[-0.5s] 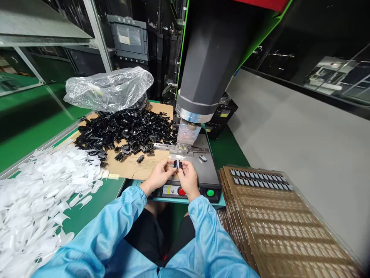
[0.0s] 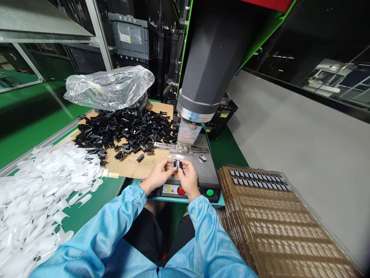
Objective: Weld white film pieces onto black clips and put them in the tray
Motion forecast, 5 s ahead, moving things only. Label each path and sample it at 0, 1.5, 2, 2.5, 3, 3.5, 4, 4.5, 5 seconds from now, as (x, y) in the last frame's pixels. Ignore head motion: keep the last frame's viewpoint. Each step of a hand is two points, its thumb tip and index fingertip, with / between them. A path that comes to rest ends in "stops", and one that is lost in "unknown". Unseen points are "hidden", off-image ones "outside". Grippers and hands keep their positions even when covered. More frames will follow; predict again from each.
black clip with white film: (176, 164) (170, 162) (170, 162) (172, 162) (174, 164) (181, 167) (246, 187) (241, 190) (239, 191)
black clip with white film: (180, 164) hidden hidden (186, 168) (180, 171) (187, 172) hidden hidden hidden
left hand: (178, 169)/(176, 164) (170, 161)/(174, 157) (170, 160)/(174, 157) (171, 161)/(174, 158) (174, 165)/(172, 161) stops

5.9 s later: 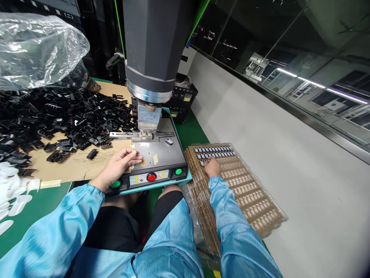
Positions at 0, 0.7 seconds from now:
left hand: (137, 152)/(137, 154) (143, 147)/(147, 145)
right hand: (207, 163)/(209, 159) (148, 146)/(145, 142)

